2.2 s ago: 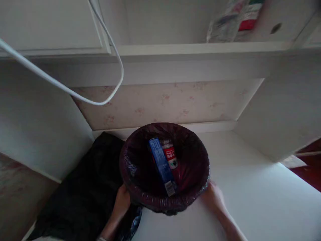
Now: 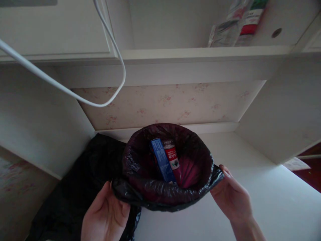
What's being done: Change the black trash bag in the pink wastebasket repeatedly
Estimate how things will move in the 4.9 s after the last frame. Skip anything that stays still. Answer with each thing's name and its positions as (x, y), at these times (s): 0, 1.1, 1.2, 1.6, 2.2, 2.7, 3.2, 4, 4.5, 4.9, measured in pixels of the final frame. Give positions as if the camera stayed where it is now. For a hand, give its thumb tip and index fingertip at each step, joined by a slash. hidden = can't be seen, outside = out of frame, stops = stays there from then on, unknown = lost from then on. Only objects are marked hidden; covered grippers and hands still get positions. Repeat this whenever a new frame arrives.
thin black trash bag with rubbish: (167, 169) (167, 170) (167, 170) (166, 164) (165, 162) (166, 163) (164, 157) (165, 158) (168, 163) (172, 168)
right hand: (221, 169)/(218, 166) (193, 144)/(188, 135) (192, 143)/(189, 133) (191, 134)/(188, 124) (186, 124)/(182, 119) (179, 120)/(178, 122) (192, 107)/(191, 108) (225, 146)/(222, 140) (236, 160)/(230, 130) (249, 162)/(241, 128)

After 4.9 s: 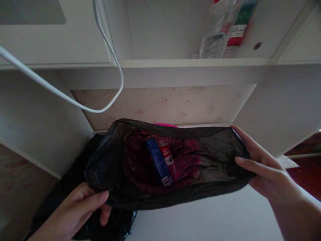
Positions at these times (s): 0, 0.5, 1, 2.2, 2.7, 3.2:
thin black trash bag with rubbish: (166, 165) (161, 151) (160, 152) (160, 148) (159, 148) (156, 149)
left hand: (108, 189)/(105, 204) (74, 137)/(76, 150) unknown
right hand: (231, 158)/(228, 129) (240, 118)/(242, 107) (222, 135)/(226, 127) (219, 115)/(221, 112) (237, 117)/(209, 113) (172, 162)/(164, 144)

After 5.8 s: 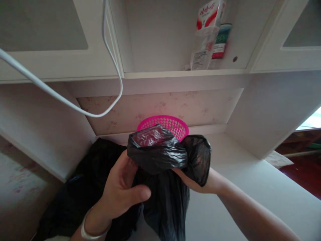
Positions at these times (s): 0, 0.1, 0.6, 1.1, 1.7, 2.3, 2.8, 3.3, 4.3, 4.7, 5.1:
thin black trash bag with rubbish: (167, 184) (164, 186) (165, 184) (162, 180) (165, 181) (164, 169) (167, 172) (166, 169) (172, 191) (169, 192) (170, 197)
left hand: (146, 189)/(144, 151) (151, 179)/(145, 155) (134, 150)/(135, 144) (102, 144)/(98, 142) (101, 144)/(93, 142) (97, 133)/(92, 131) (112, 145)/(116, 142) (88, 152)/(109, 141) (157, 152)/(159, 151) (169, 162)/(168, 166) (177, 177)/(177, 172)
right hand: (171, 163)/(167, 167) (165, 163)/(157, 162) (165, 162)/(160, 161) (211, 147)/(209, 146) (221, 150)/(225, 146) (225, 128)/(225, 129) (212, 149)/(204, 137) (249, 146)/(220, 128) (177, 162)/(165, 156) (171, 162)/(174, 161) (171, 176)/(170, 148)

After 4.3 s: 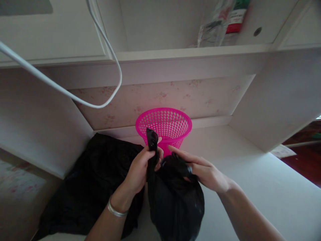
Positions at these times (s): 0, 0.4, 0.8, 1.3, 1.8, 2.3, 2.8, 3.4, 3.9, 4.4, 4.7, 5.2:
thin black trash bag with rubbish: (176, 197) (173, 199) (174, 205) (176, 202) (176, 192) (173, 197) (173, 203) (173, 206) (179, 195) (178, 196) (178, 195) (176, 203)
left hand: (158, 150)/(160, 148) (172, 162)/(170, 167) (181, 181)/(181, 174) (169, 164)/(171, 167) (173, 161)/(170, 162) (171, 180)/(173, 176) (169, 179)/(173, 174) (173, 185)/(174, 185) (161, 189)/(162, 198) (161, 209)/(159, 224) (159, 195)/(158, 196) (178, 159)/(176, 163)
right hand: (182, 164)/(167, 155) (174, 163)/(177, 162) (174, 179)/(172, 145) (182, 145)/(180, 152) (176, 191)/(170, 193) (179, 174)/(169, 161) (180, 169)/(173, 159) (175, 165)/(167, 163) (185, 146)/(182, 151) (186, 141)/(184, 145) (193, 143)/(190, 144) (175, 173)/(171, 154)

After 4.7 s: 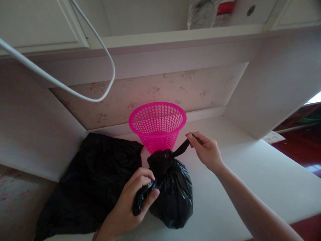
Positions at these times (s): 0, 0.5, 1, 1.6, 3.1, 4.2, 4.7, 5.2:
thin black trash bag with rubbish: (171, 189) (168, 197) (167, 201) (189, 185) (209, 149) (206, 147) stops
empty black plastic bag: (93, 186) (93, 186) (93, 186) (93, 186) (93, 187) (99, 199) (116, 193) (106, 191)
left hand: (154, 190)/(153, 191) (171, 153)/(170, 157) (174, 148)/(166, 156) (169, 157)/(165, 159) (131, 199)/(129, 188) (122, 199)/(135, 187) (121, 192)/(124, 182) (122, 183)/(125, 176)
right hand: (187, 135)/(184, 137) (168, 167)/(164, 148) (164, 188)/(172, 182) (195, 161)/(195, 169) (214, 136)/(215, 133) (150, 194)/(143, 203) (156, 166)/(156, 168) (127, 192)/(122, 195)

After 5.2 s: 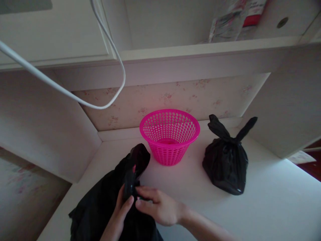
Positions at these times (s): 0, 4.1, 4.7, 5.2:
empty black plastic bag: (115, 201) (144, 144) (166, 159) (168, 147)
left hand: (131, 193)/(133, 184) (125, 128)/(122, 134) (147, 128)/(147, 124) (134, 133)/(138, 128)
right hand: (136, 206)/(130, 207) (191, 143)/(175, 145) (170, 130)/(166, 113) (198, 122)/(192, 93)

